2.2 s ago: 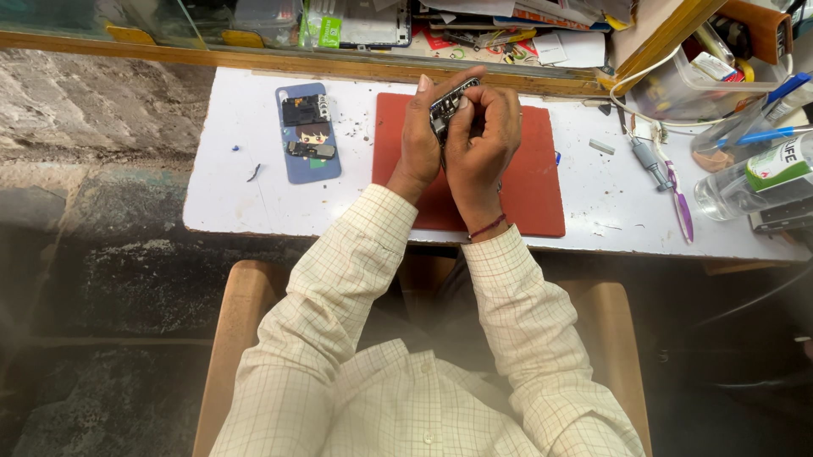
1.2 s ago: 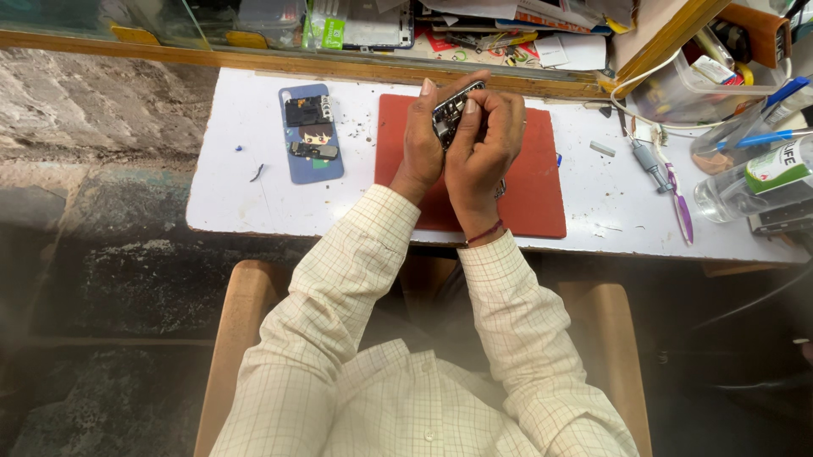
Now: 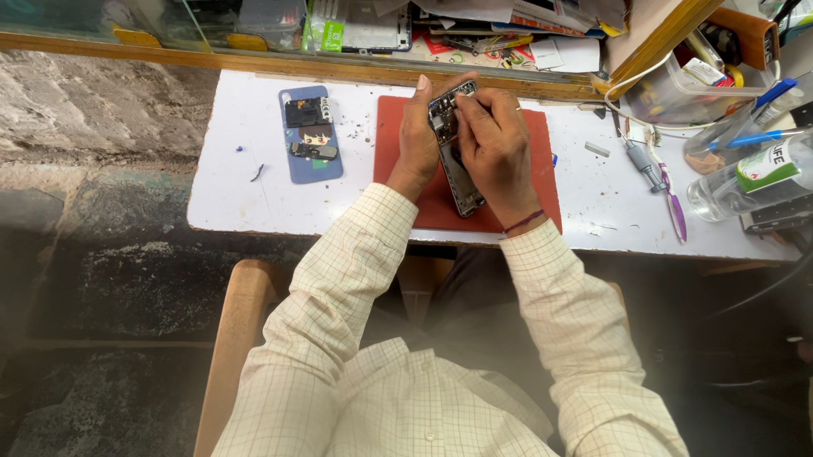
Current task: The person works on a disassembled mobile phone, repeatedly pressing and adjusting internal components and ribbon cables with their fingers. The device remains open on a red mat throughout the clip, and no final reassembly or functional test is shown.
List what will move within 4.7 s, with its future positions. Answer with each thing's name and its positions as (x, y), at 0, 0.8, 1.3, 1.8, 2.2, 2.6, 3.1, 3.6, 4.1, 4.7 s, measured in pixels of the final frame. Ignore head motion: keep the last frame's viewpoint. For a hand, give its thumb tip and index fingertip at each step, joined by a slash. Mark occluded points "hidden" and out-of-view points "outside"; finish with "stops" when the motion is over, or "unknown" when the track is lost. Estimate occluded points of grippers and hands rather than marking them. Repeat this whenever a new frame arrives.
opened smartphone with exposed circuit board: (457, 147) (461, 148) (463, 147) (459, 140) (457, 126) stops
left hand: (420, 78)/(474, 76) (416, 72)/(477, 74) (462, 104)/(478, 80) (463, 106)/(478, 83) (430, 92)/(480, 81) stops
right hand: (460, 110)/(461, 97) (477, 100)/(476, 88) (481, 104)/(482, 93) (474, 99)/(473, 98) stops

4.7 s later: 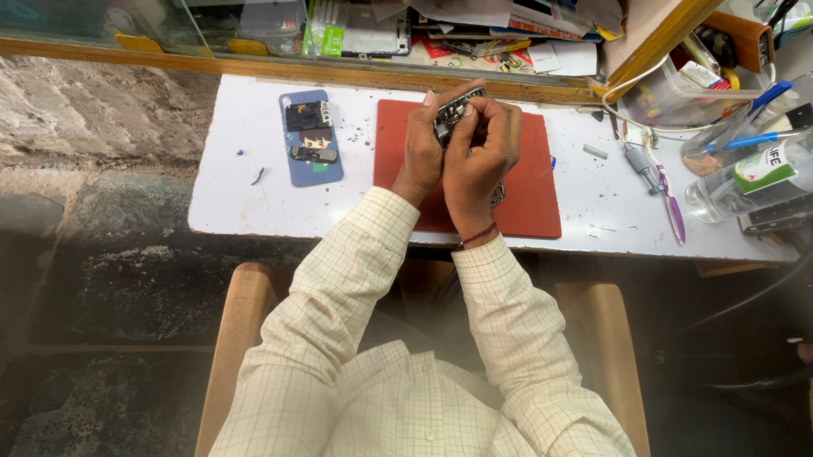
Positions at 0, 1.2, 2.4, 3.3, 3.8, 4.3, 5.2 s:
opened smartphone with exposed circuit board: (455, 123) (453, 124) (465, 136) (477, 143) stops
left hand: (429, 94)/(481, 85) (427, 95)/(481, 86) (431, 92)/(480, 89) (468, 98)/(465, 88) (464, 96)/(462, 92) (455, 96)/(453, 95) (448, 95)/(448, 91)
right hand: (470, 106)/(470, 103) (469, 108)/(468, 104) (496, 111)/(498, 112) (508, 121)/(512, 119) stops

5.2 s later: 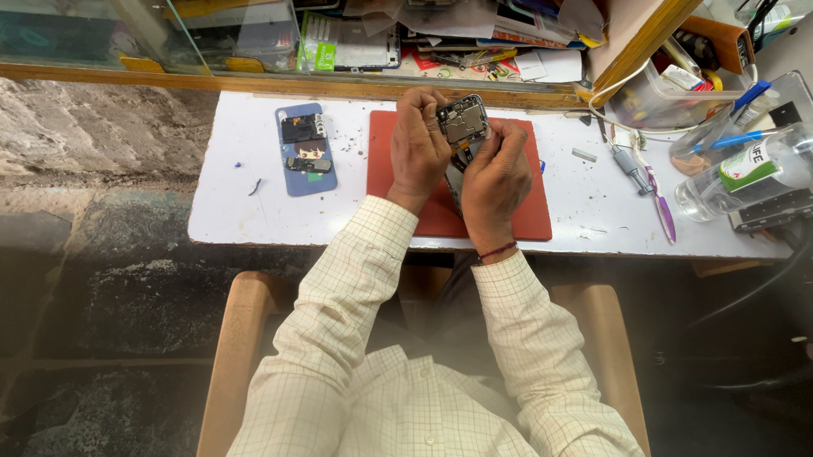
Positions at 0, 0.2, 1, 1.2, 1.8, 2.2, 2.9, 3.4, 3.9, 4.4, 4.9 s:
left hand: (433, 104)/(434, 101) (419, 102)/(422, 101) (453, 104)/(449, 98) (452, 112)/(444, 103) (436, 110)/(439, 102) (440, 115)/(436, 100) (435, 111)/(429, 103) (441, 112)/(436, 102) (450, 104)/(440, 105) (412, 95)/(409, 94) (46, 185)/(21, 198)

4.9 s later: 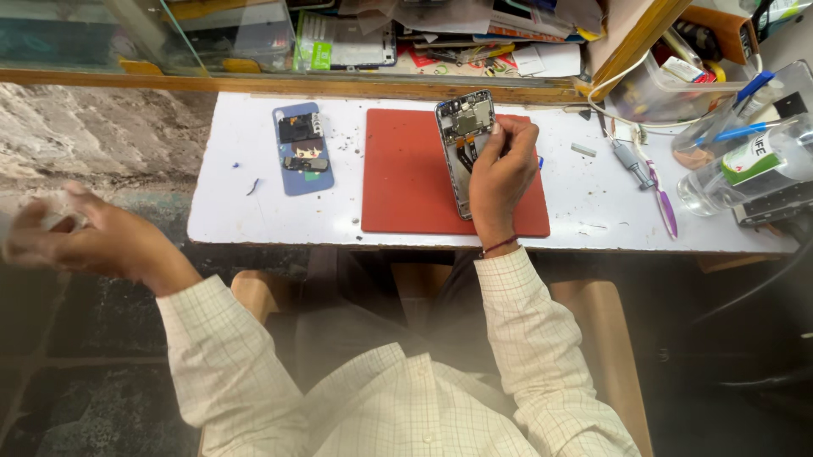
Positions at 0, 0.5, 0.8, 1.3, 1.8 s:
opened smartphone with exposed circuit board: (467, 152) (460, 152) (455, 153) (442, 129) (442, 124)
left hand: (56, 185)/(32, 198) (419, 83)/(478, 85) (406, 87)/(471, 89) (409, 91)/(471, 87) (412, 93)/(474, 85)
right hand: (498, 126)/(500, 130) (487, 123)/(488, 123) (483, 118)/(483, 117) (452, 110)/(454, 104) (450, 112)/(451, 109)

